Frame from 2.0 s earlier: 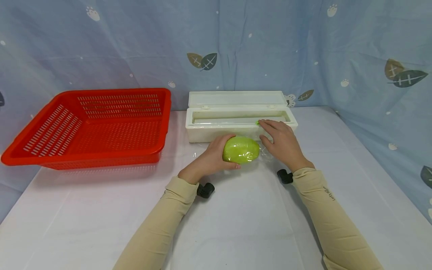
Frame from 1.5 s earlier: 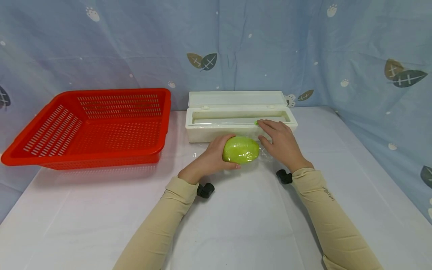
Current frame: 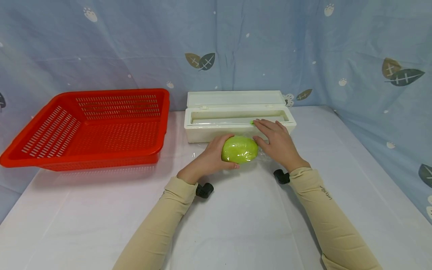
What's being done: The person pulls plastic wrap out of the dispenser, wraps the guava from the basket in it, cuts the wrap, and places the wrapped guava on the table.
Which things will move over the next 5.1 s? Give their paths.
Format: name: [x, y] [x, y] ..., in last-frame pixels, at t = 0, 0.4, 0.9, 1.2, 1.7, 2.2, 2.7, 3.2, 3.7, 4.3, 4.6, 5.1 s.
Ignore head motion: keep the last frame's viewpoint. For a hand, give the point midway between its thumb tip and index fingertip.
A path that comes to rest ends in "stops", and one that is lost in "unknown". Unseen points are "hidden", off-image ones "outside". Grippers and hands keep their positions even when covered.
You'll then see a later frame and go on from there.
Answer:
small green slide cutter: [254, 122] [253, 122] [252, 123] [251, 123] [250, 123] [249, 123] [247, 123] [246, 123] [245, 123] [243, 123] stops

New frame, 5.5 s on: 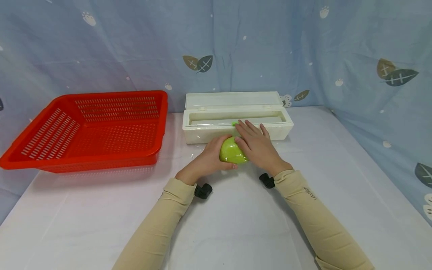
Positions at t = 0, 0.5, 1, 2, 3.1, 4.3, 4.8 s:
small green slide cutter: [236, 124] [233, 124] [234, 124] [234, 124] [235, 124] [229, 124] [226, 125]
left hand: [233, 151] [233, 151] [232, 152] [225, 144] [240, 143] [237, 145] [236, 146]
right hand: [234, 132] [232, 133] [235, 133] [228, 150] stops

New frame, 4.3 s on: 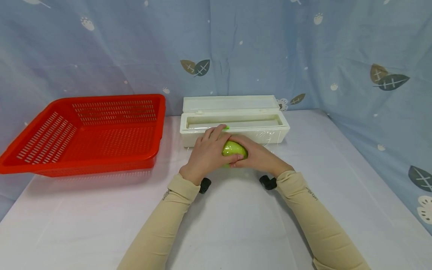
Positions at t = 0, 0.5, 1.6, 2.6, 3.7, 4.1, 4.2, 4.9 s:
small green slide cutter: [226, 127] [223, 128] [215, 128] [212, 128] [210, 128] stops
left hand: [235, 148] [233, 149] [225, 145] [223, 144] [221, 144] [221, 143] [220, 143] [217, 141]

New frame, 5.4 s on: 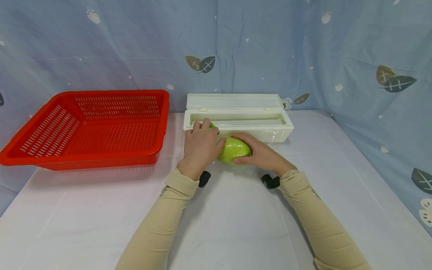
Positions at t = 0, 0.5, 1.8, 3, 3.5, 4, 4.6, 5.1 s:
small green slide cutter: [211, 126] [209, 125] [202, 125] hidden hidden [190, 126] stops
left hand: [219, 137] [217, 137] [210, 134] [200, 132] [196, 133] [191, 132] [194, 145] [195, 155]

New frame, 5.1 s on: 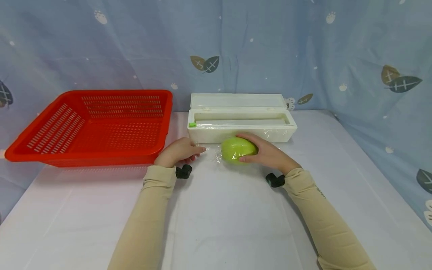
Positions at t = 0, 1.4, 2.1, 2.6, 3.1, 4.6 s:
clear plastic wrap sheet: [236, 149] [239, 148] [238, 148] [238, 148] [241, 148] [245, 148]
left hand: [198, 154] [232, 156] [222, 161] [228, 151] [236, 151] [240, 149]
right hand: [237, 147] [236, 147] [236, 147] [237, 148] [238, 149] [245, 133]

